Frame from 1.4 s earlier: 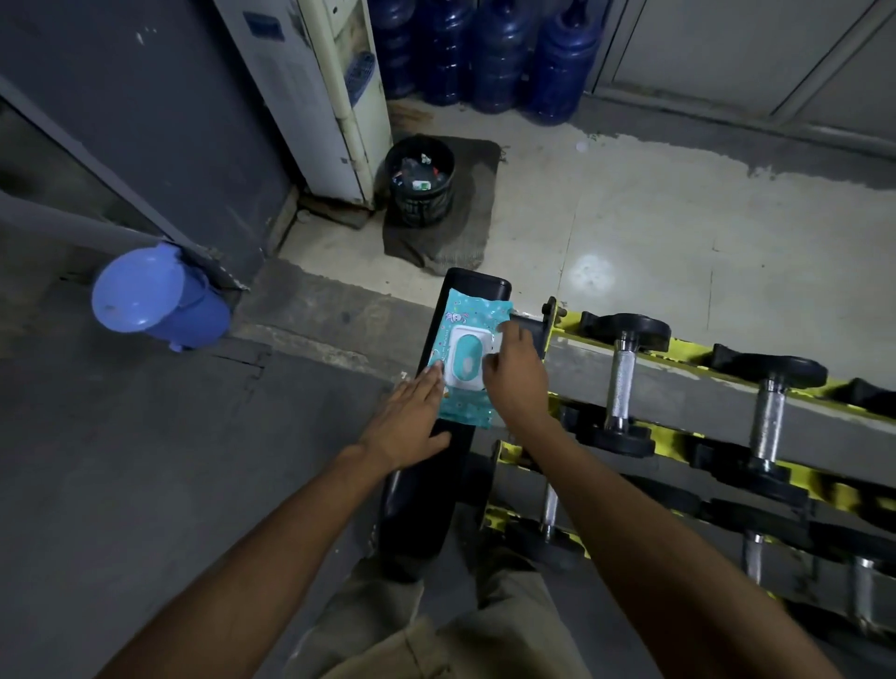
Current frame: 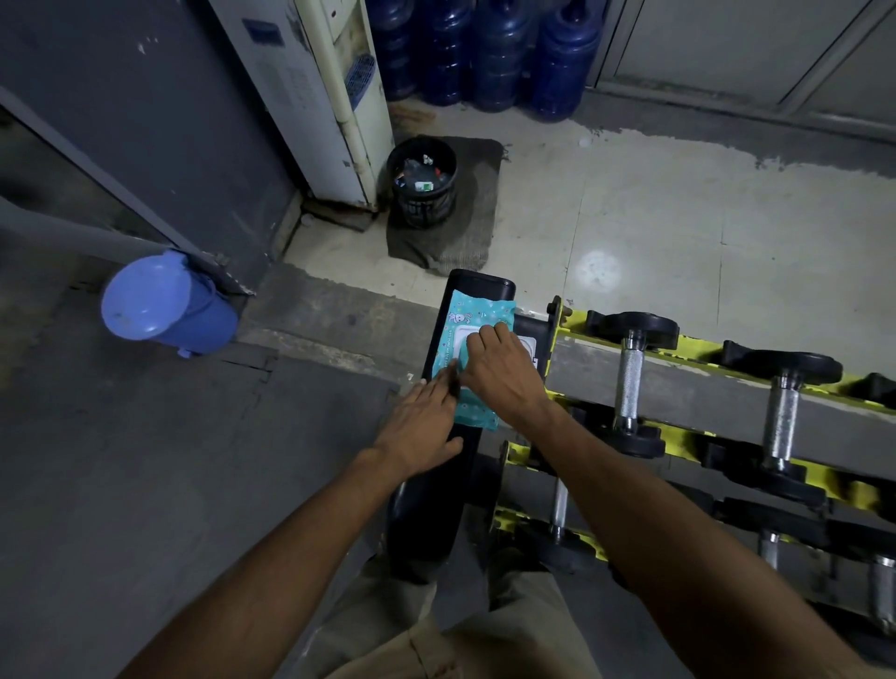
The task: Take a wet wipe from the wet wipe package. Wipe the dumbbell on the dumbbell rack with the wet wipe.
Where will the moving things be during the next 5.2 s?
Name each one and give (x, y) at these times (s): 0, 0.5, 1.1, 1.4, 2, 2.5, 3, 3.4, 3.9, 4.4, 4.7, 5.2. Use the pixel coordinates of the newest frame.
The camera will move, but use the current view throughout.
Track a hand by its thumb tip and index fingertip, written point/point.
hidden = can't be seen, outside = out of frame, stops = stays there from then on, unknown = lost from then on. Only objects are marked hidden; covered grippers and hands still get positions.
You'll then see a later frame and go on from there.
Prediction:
white wet wipe: hidden hidden (459, 353) (480, 369) (576, 430) (664, 404) (622, 404) (627, 408) (606, 420) (623, 365) (633, 354) (646, 351)
left hand: (464, 434)/(456, 368) (464, 436)/(457, 369) (462, 436)/(448, 377) (451, 394)/(455, 373) (559, 418)/(565, 404) (639, 409)/(630, 391) (634, 490)/(622, 422) (619, 513)/(621, 447) (629, 516)/(626, 445) (633, 511)/(627, 443) (654, 508)/(629, 443) (630, 507)/(636, 443)
right hand: (465, 365)/(481, 359) (475, 367)/(477, 361) (474, 324)/(482, 340) (507, 354)/(502, 340) (602, 435)/(601, 426) (688, 398)/(680, 393) (651, 437)/(621, 422) (652, 434)/(625, 425) (649, 432)/(615, 423) (656, 374)/(639, 365) (653, 370)/(635, 357) (656, 347)/(645, 356)

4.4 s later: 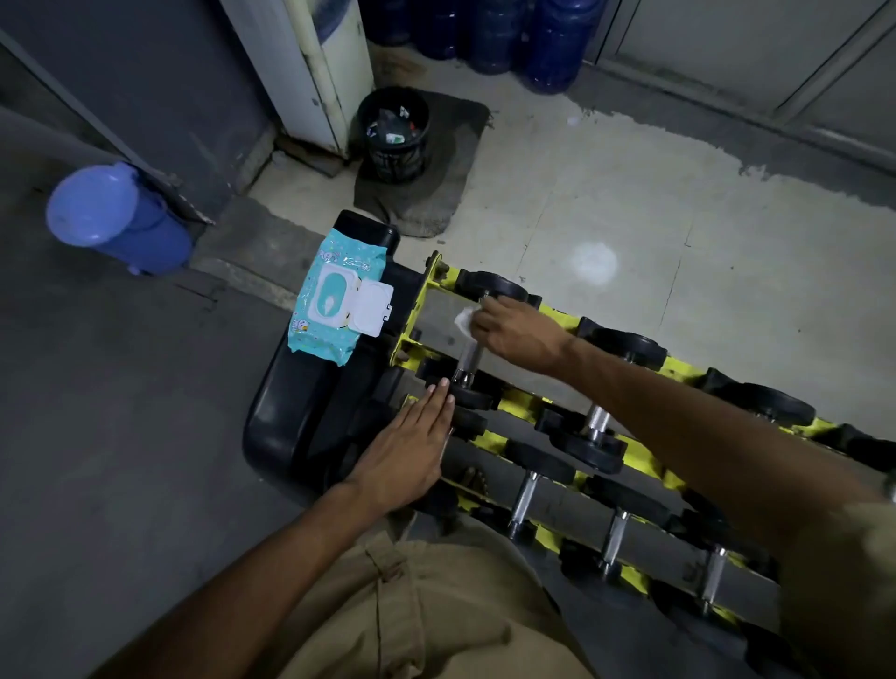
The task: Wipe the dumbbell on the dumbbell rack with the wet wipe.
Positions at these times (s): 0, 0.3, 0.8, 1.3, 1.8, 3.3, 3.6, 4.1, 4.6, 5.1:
white wet wipe: (466, 322) (472, 311) (495, 313) (486, 333) (476, 299) (481, 361) (489, 343) (483, 343) (494, 344) (474, 363)
left hand: (438, 452)/(446, 391) (443, 448)/(449, 391) (437, 449)/(457, 393) (427, 449)/(451, 387) (423, 448)/(455, 389) (424, 449)/(448, 389) (436, 447)/(462, 387) (434, 443)/(459, 393) (438, 404)/(454, 383) (431, 399)/(448, 378)
right hand: (494, 334)/(482, 324) (484, 328)/(478, 316) (503, 311)/(495, 318) (489, 332)/(475, 342) (482, 342)/(476, 317) (484, 378)/(467, 369) (487, 356)/(477, 350) (490, 342)/(488, 332) (499, 346)/(492, 339) (482, 371)/(474, 376)

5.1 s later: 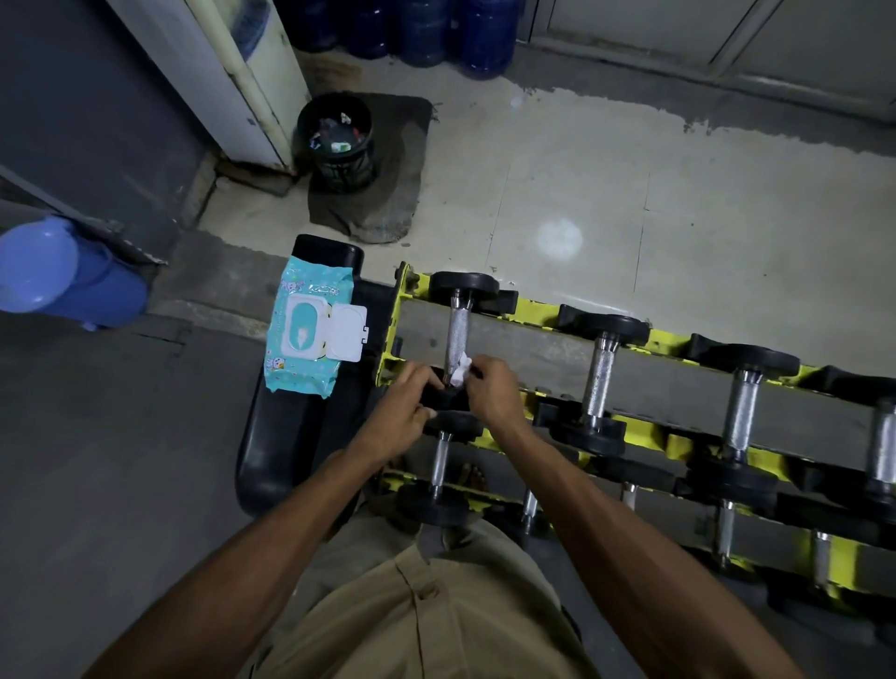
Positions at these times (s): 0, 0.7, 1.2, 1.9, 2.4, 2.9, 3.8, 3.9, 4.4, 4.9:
white wet wipe: (461, 370) (468, 337) (461, 360) (471, 327) (463, 313) (448, 360) (474, 349) (467, 357) (460, 327) (440, 364)
left hand: (424, 415)/(437, 391) (443, 453)/(445, 392) (432, 461)/(435, 390) (431, 453)/(438, 389) (432, 456)/(438, 391) (423, 451)/(435, 389) (413, 449)/(429, 389) (411, 449)/(428, 389) (406, 446)/(430, 389) (421, 450)/(435, 390)
right hand: (471, 377)/(464, 383) (473, 351)/(457, 351) (465, 370)/(455, 377) (477, 334)/(470, 329) (482, 337)/(467, 320) (449, 357)/(440, 355) (474, 368)/(458, 356) (471, 371)/(453, 362) (467, 331)/(467, 321) (447, 383)/(441, 379)

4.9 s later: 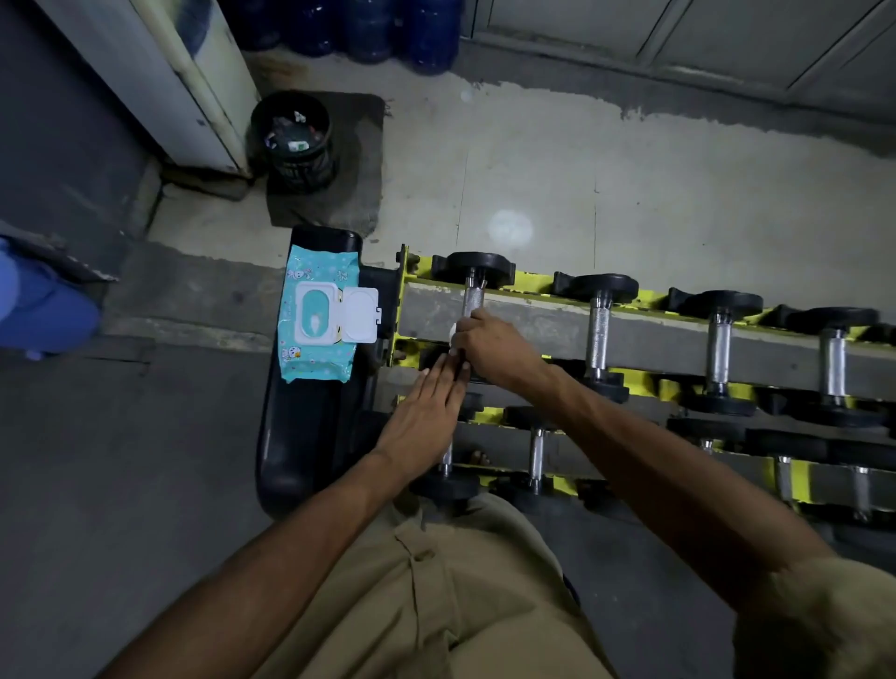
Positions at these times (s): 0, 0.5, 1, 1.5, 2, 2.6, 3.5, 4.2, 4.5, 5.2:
white wet wipe: (455, 336) (586, 321) (608, 305) (589, 353) (613, 321) (608, 364) (594, 364) (603, 360) (611, 359) (602, 342)
left hand: (449, 418)/(458, 358) (536, 433)/(554, 370) (591, 447)/(602, 391) (586, 454)/(599, 391) (582, 459)/(597, 390) stops
right hand: (464, 354)/(457, 351) (593, 325)/(577, 321) (630, 317)/(602, 310) (615, 365)/(594, 359) (624, 323)/(614, 319) (614, 368)/(611, 368) (599, 357)/(588, 353) (612, 373)/(595, 364) (615, 367)/(607, 361) (607, 339)/(598, 334)

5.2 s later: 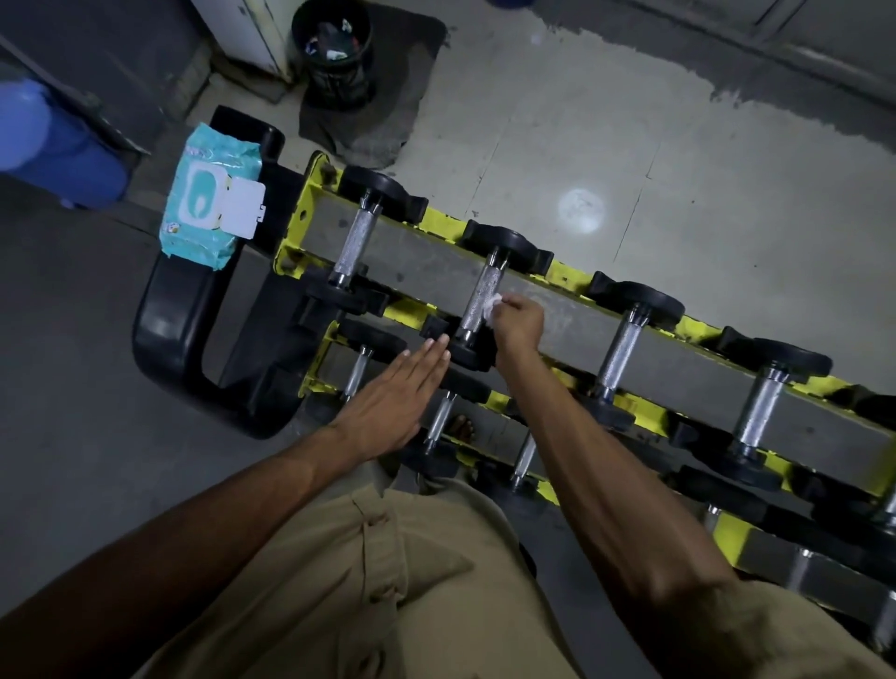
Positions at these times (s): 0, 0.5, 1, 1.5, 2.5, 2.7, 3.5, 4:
white wet wipe: (491, 307) (474, 282) hidden hidden (485, 273) (487, 319) (481, 317) (498, 333)
left hand: (421, 419)/(439, 347) (426, 418)/(444, 349) (425, 413)/(445, 351) (425, 413)/(444, 351) (421, 419)/(443, 350) (421, 420)/(442, 350) (426, 408)/(446, 348) (448, 364)/(480, 337)
right hand: (496, 304)/(490, 297) (478, 315)/(470, 294) (464, 329)/(470, 323) (466, 340)/(465, 336) (495, 301)/(484, 279) (486, 331)/(488, 320) (491, 317)/(488, 311) (504, 334)/(501, 332)

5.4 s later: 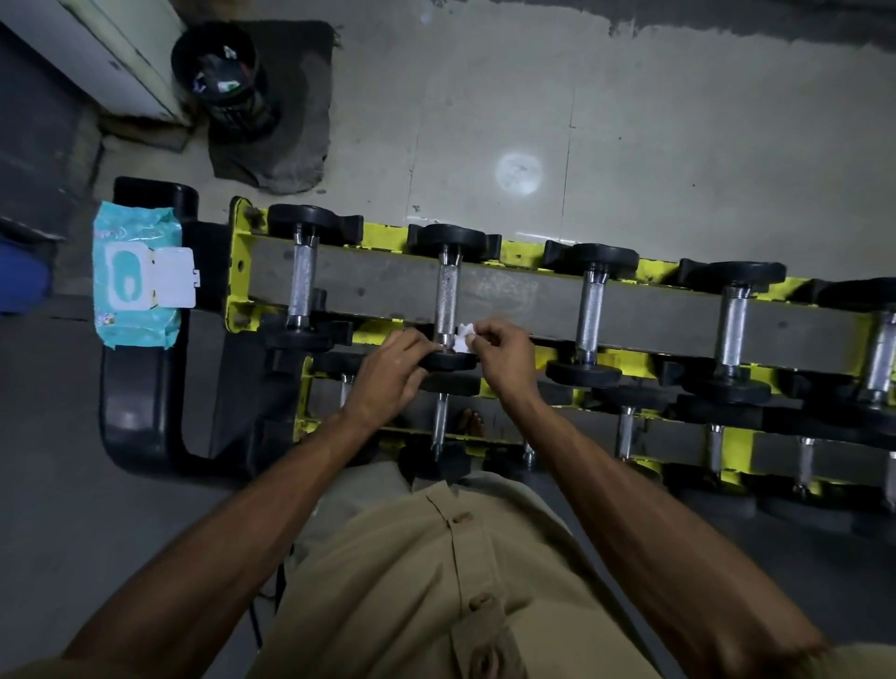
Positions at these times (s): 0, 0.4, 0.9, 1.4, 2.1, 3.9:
white wet wipe: (465, 337) (452, 267) (446, 289) (446, 319) (457, 293) hidden
left hand: (416, 375)/(433, 348) (428, 412)/(448, 360) (423, 424)/(443, 361) (409, 430)/(431, 365) (400, 429)/(426, 367) (421, 432)/(433, 369)
right hand: (468, 336)/(464, 335) (463, 259)/(463, 259) (451, 281)/(450, 284) (448, 319)/(445, 319) (460, 302)/(458, 290) (432, 343)/(437, 340)

